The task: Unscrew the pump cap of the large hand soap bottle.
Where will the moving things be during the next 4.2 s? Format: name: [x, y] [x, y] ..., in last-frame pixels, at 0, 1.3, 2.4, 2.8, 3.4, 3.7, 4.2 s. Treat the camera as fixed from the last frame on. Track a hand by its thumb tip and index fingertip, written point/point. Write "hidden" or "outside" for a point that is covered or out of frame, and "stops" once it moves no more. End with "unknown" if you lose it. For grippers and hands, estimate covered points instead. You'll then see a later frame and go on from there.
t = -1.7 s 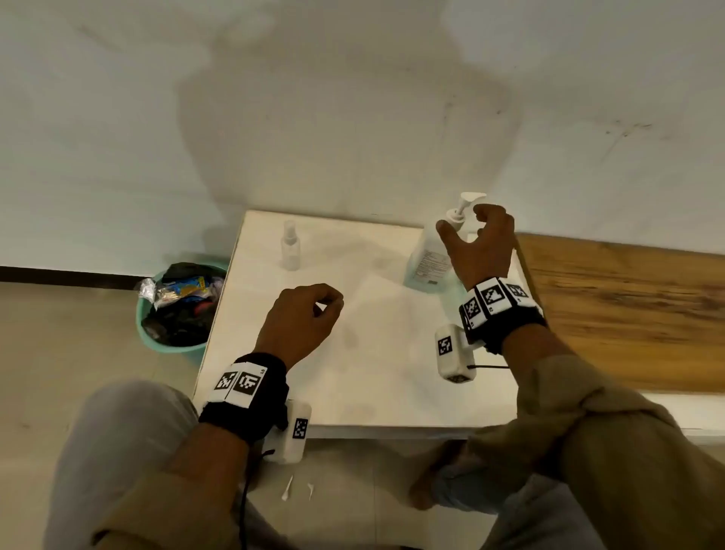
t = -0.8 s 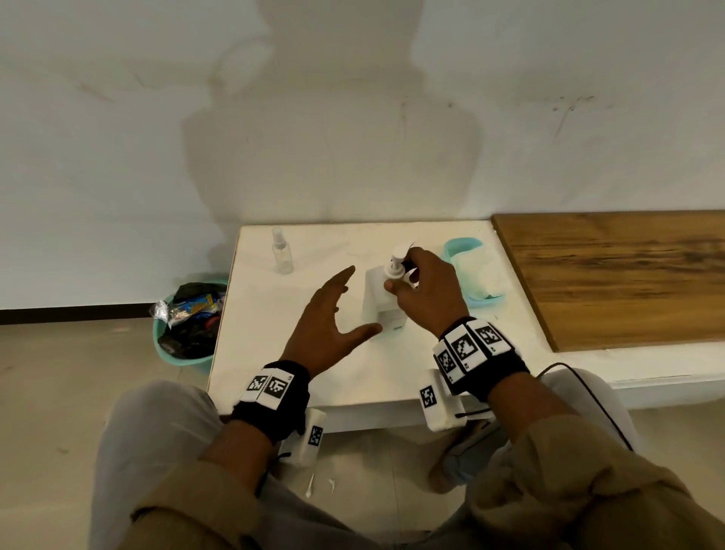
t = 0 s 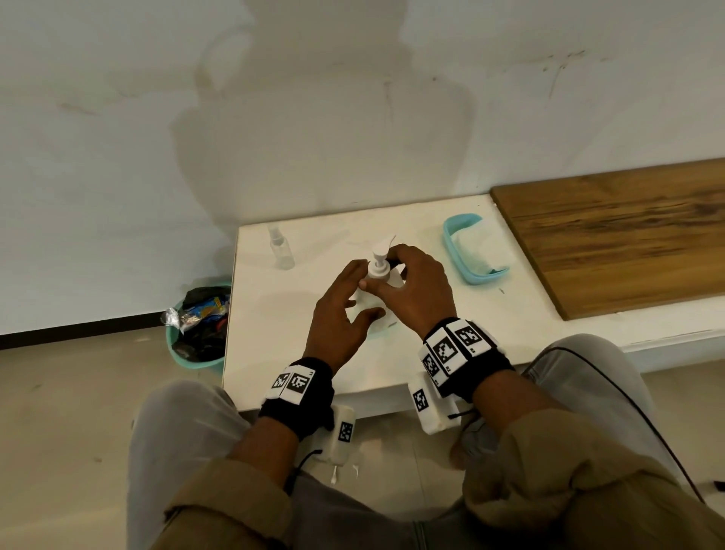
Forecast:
white pump cap with tube: [379, 261] [375, 261] [376, 263] [373, 260] [374, 263] [375, 263] [479, 93]
right hand: [361, 279]/[378, 262] [380, 283]/[386, 263] [371, 276]/[384, 254] [389, 264]/[375, 256] [386, 276]/[376, 255] [365, 278]/[377, 259] [478, 112]/[477, 84]

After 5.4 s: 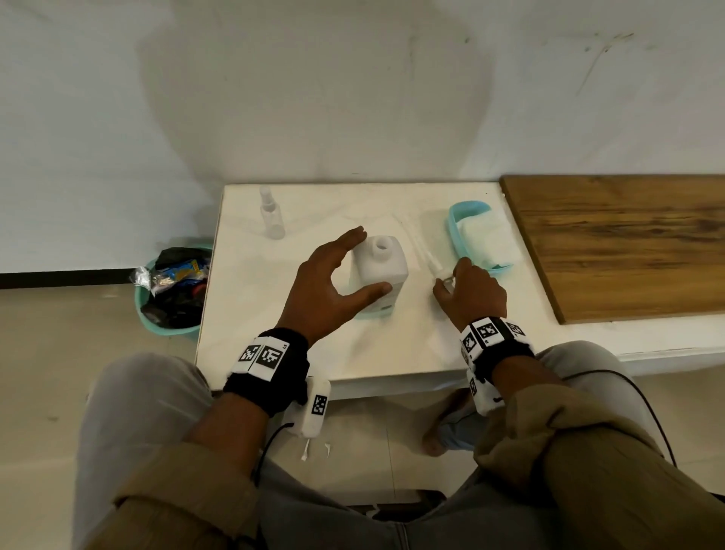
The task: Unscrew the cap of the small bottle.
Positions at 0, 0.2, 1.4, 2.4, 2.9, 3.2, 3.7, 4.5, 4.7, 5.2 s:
small clear bottle: [273, 221] [273, 221] hidden [297, 285] [303, 283] [305, 283] [304, 285] [306, 293] stops
small white spray cap: [267, 198] [267, 198] hidden [297, 269] [301, 263] [302, 267] [302, 267] [306, 276] stops
left hand: [383, 284]/[362, 231] [360, 255]/[343, 225] [241, 259]/[239, 248] [306, 300]/[307, 291] [308, 289]/[318, 277] [314, 296]/[321, 277] [312, 298]/[319, 282] [312, 306]/[323, 291] [312, 309]/[319, 294] [312, 308]/[320, 296]
right hand: [438, 279]/[458, 277] [449, 251]/[473, 245] [268, 215]/[259, 203] [299, 283]/[293, 271] [289, 274]/[307, 264] [305, 276]/[302, 261] [303, 271]/[305, 258] [302, 287]/[306, 275] [315, 297]/[300, 279] [297, 299]/[299, 262]

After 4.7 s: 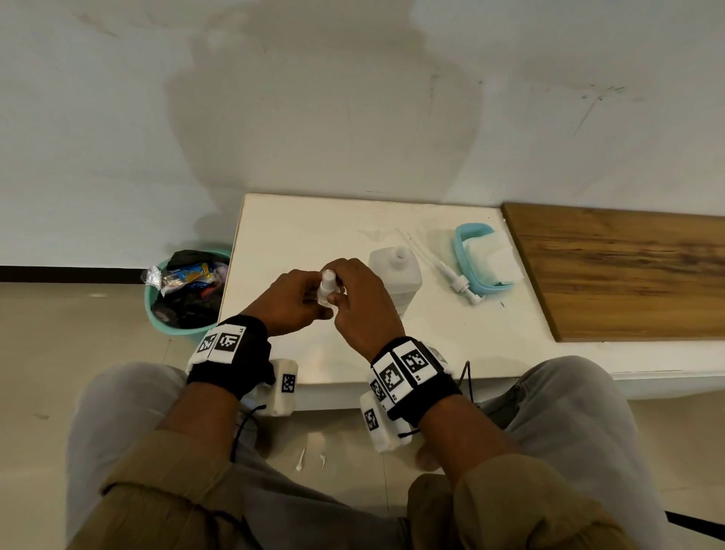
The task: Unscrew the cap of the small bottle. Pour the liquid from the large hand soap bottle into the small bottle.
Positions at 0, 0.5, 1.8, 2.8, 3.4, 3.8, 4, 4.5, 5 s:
small white spray cap: [328, 280] [330, 279] [487, 256] hidden hidden hidden [447, 253] stops
tiny clear funnel: hidden hidden hidden hidden hidden [423, 211] [442, 186] [357, 255] [335, 284]
left hand: [331, 312]/[340, 297] [332, 310]/[340, 299] [327, 316]/[328, 293] [327, 311]/[329, 287] [327, 309]/[329, 286] [328, 308]/[328, 285] [328, 310]/[328, 288] stops
right hand: [337, 300]/[324, 282] [321, 300]/[325, 265] [470, 260]/[478, 254] [434, 242]/[437, 239] [383, 237]/[378, 233] [417, 213]/[426, 212] [436, 189]/[445, 186] [371, 256]/[358, 241] [343, 282]/[332, 277]

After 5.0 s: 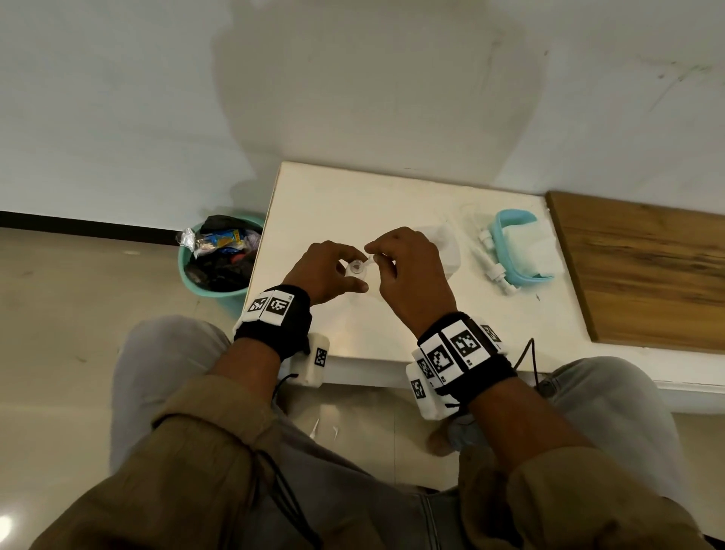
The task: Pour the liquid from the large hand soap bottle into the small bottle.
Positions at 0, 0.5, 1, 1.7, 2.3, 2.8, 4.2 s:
large translucent soap bottle: [443, 252] [443, 252] [443, 252] [433, 259] [426, 263] [430, 272] [427, 246]
small clear bottle: [357, 271] [356, 271] [350, 269] [358, 268] [360, 267] [361, 266] [365, 259]
tiny clear funnel: [370, 259] [365, 253] [355, 266] [360, 259] [363, 257] [366, 256] [369, 251]
left hand: [367, 290]/[365, 266] [367, 291]/[362, 266] [367, 277]/[367, 270] [370, 282]/[359, 264] [367, 277]/[361, 261] [366, 276]/[371, 232] [369, 270]/[368, 236]
right hand: [379, 257]/[368, 251] [370, 255]/[365, 247] [371, 271]/[363, 266] [385, 256]/[381, 248] [414, 293]/[448, 238] [407, 284]/[449, 259] [422, 274]/[431, 222]

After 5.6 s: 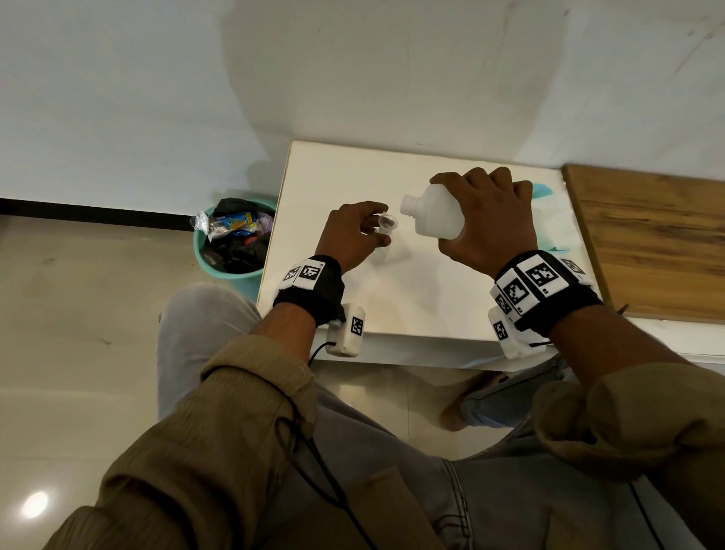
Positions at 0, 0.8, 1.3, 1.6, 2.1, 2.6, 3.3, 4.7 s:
left hand: [385, 242]/[383, 210] [384, 242]/[383, 211] [385, 243]/[383, 212] [385, 244]/[384, 214] [386, 244]/[382, 212] [386, 243]/[382, 212] [386, 247]/[382, 209] [370, 266]/[369, 224]

